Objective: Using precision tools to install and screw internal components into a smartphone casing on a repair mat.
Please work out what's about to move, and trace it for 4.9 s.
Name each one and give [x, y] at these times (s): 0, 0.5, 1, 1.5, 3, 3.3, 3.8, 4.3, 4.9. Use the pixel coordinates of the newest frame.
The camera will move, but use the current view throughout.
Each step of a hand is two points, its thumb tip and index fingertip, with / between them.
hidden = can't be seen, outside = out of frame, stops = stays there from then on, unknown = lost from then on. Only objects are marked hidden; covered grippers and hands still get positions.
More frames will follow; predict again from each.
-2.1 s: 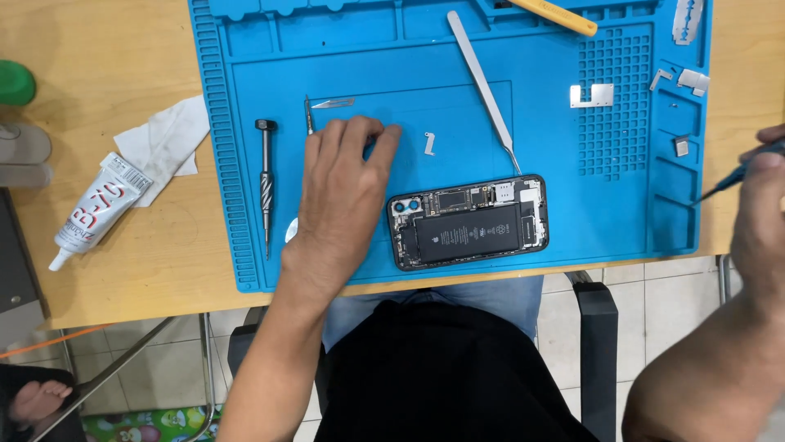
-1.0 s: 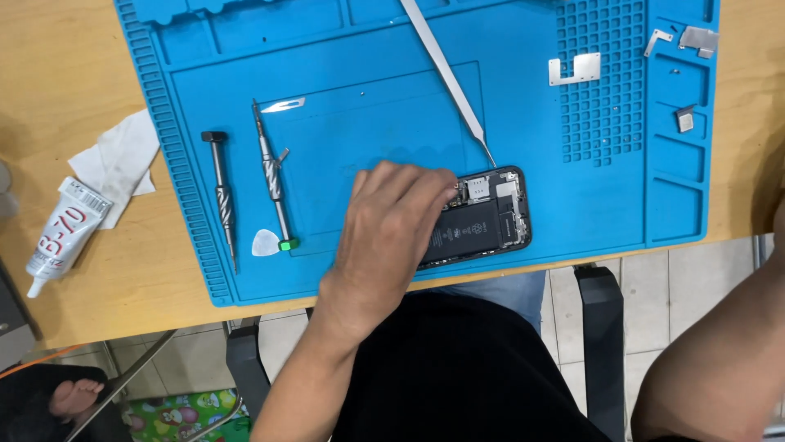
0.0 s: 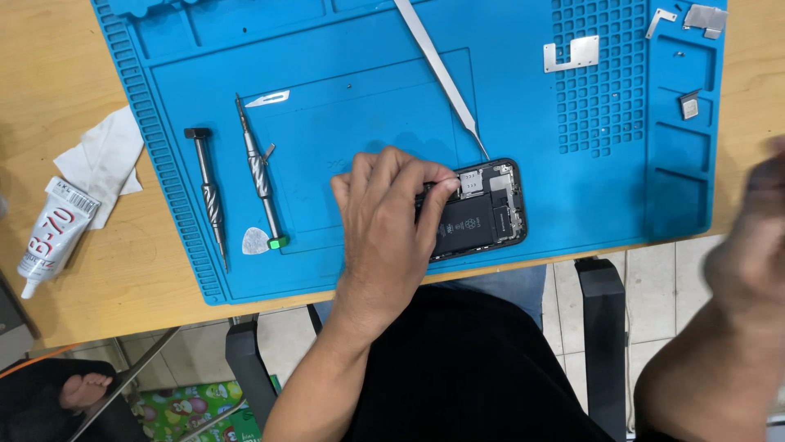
blue-capped precision screwdriver: hidden [524, 228] [524, 228] [524, 229] [522, 178] [517, 185] [533, 192] [576, 169] [655, 147]
left hand: [455, 182]/[448, 179] [448, 175]/[441, 175] [442, 177]/[433, 174] [452, 174]/[446, 176] [440, 223]/[448, 204] [439, 215]/[448, 199] [436, 210]/[445, 200] [391, 207]/[386, 185] [339, 102]/[335, 119]

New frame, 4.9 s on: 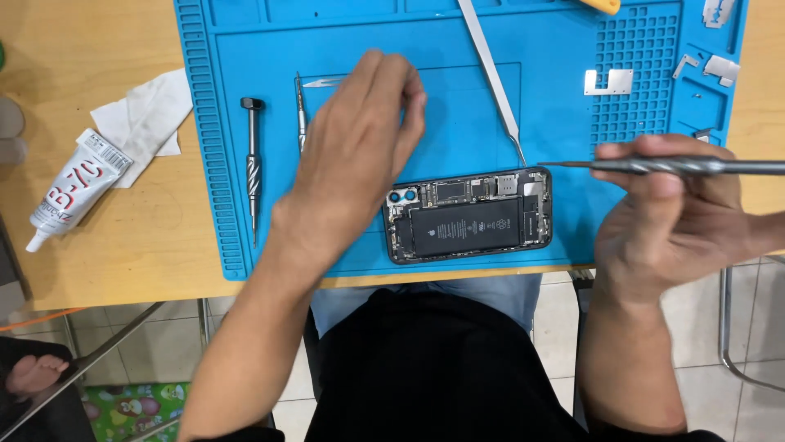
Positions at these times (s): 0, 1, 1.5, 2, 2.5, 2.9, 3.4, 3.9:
blue-capped precision screwdriver: [687, 166] [631, 286] [630, 282] [632, 286] [665, 198] [576, 178] [562, 180] [533, 183]
left hand: [408, 91]/[403, 106] [507, 313]/[502, 303] [507, 302]/[506, 291] [512, 319]/[505, 303] [488, 256]/[480, 214] [490, 244]/[488, 205] stops
right hand: [639, 169]/outside [614, 296]/[753, 293] [615, 291]/[752, 290] [626, 296]/[755, 287] [625, 192]/outside [551, 184]/[668, 184] [539, 186]/[632, 179] [513, 199]/[591, 195]

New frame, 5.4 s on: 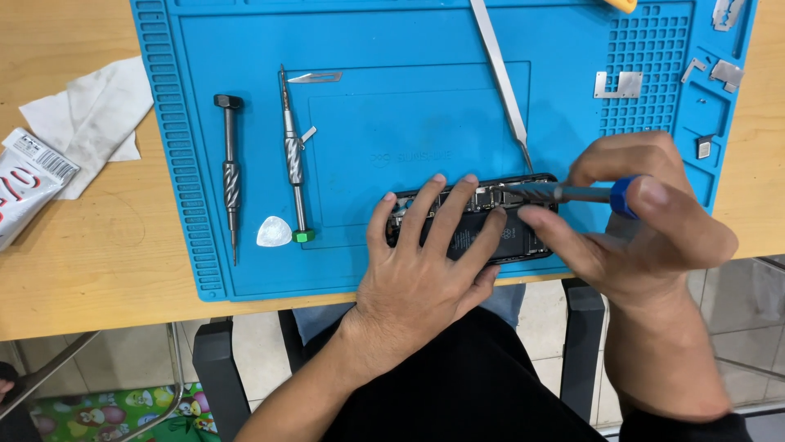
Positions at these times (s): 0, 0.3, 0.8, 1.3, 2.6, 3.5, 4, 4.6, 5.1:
blue-capped precision screwdriver: [558, 193] [556, 195] [553, 193] [514, 143] [343, 106] stops
black-capped precision screwdriver: [232, 178] [232, 178] [232, 178] [232, 178] [725, 294] [779, 142] [778, 140] [770, 134] [781, 135]
left hand: [496, 260]/[497, 216] [498, 258]/[497, 215] [500, 259]/[497, 214] [467, 197]/[463, 159] [565, 307]/[572, 287] [377, 245]/[360, 225] [382, 243]/[371, 224] stops
right hand: [534, 203]/[633, 208] [532, 209]/[634, 206] [530, 207]/[631, 198] [554, 185]/[737, 38] [726, 299]/outside [753, 137]/outside [755, 133]/outside [749, 130]/outside [758, 132]/outside

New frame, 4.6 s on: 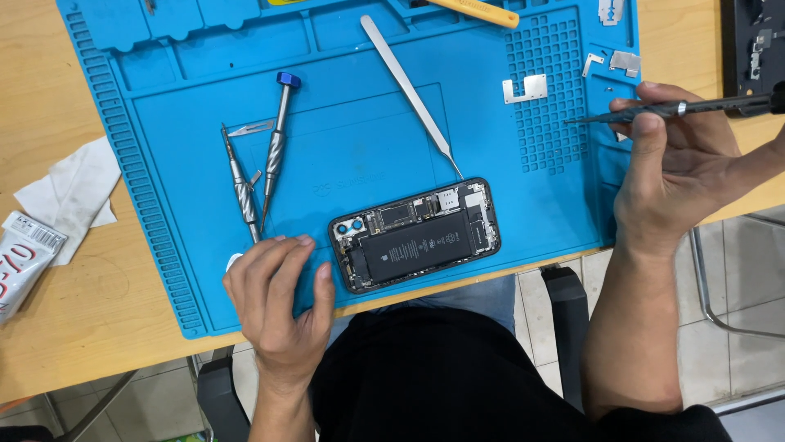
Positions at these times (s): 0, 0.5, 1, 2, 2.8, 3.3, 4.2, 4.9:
black-capped precision screwdriver: [662, 110] [667, 111] [663, 113] [670, 107] [584, 244] [585, 250] [519, 224] [532, 224]
left hand: [324, 262]/[312, 248] [327, 261]/[314, 247] [327, 260]/[315, 246] [327, 259]/[317, 244] [464, 330]/[466, 304] [450, 321]/[453, 308] [404, 235]/[417, 210] [414, 225]/[433, 212]
right hand: [653, 109]/outside [658, 110]/outside [650, 110]/outside [663, 98]/outside [601, 253]/[708, 202] [600, 257]/[716, 216] [514, 225]/[602, 241] [515, 222]/[547, 203]

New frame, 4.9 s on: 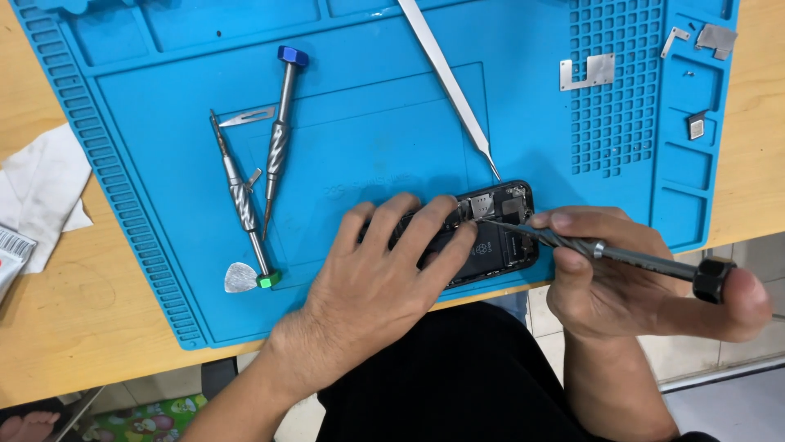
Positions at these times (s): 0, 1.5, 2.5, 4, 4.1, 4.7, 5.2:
black-capped precision screwdriver: [589, 248] [574, 252] [534, 263] [518, 261] [529, 260] [618, 322] outside
left hand: [443, 239]/[466, 224] [432, 210]/[476, 200] [441, 220]/[474, 202] [444, 226]/[471, 201] [446, 224]/[470, 201] [445, 232]/[479, 208] [334, 280]/[335, 253]
right hand: [566, 241]/[610, 223] [551, 251]/[551, 225] [510, 268]/[614, 314] [513, 269]/[594, 307] [506, 270]/[598, 297] [587, 302]/[730, 398] [762, 179]/outside

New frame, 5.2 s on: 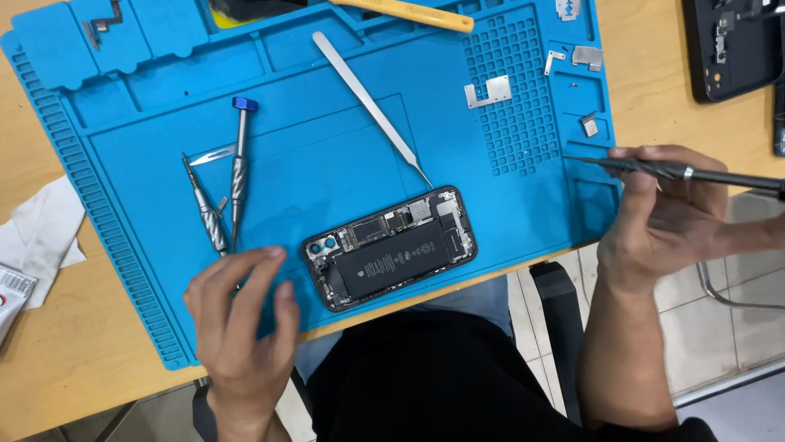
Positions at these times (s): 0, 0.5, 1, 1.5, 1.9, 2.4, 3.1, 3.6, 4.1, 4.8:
black-capped precision screwdriver: [677, 172] [652, 154] [652, 158] [653, 154] [651, 151] [651, 152] [542, 210] [448, 215] [436, 219] [415, 222]
left hand: [289, 283]/[287, 258] [288, 281]/[284, 264] [286, 279]/[283, 265] [286, 280]/[285, 264] [286, 278]/[285, 263] [285, 277]/[285, 263] [282, 275]/[283, 262] [277, 274]/[279, 261] [278, 275]/[279, 261] [272, 279]/[277, 264]
right hand: [644, 165]/outside [628, 146]/[770, 160] [631, 151]/[771, 165] [633, 148]/[772, 167] [634, 144]/[774, 161] [633, 146]/[771, 167] [532, 201]/[650, 234] [447, 215]/[500, 231] [435, 226]/[478, 239] [419, 227]/[450, 239]

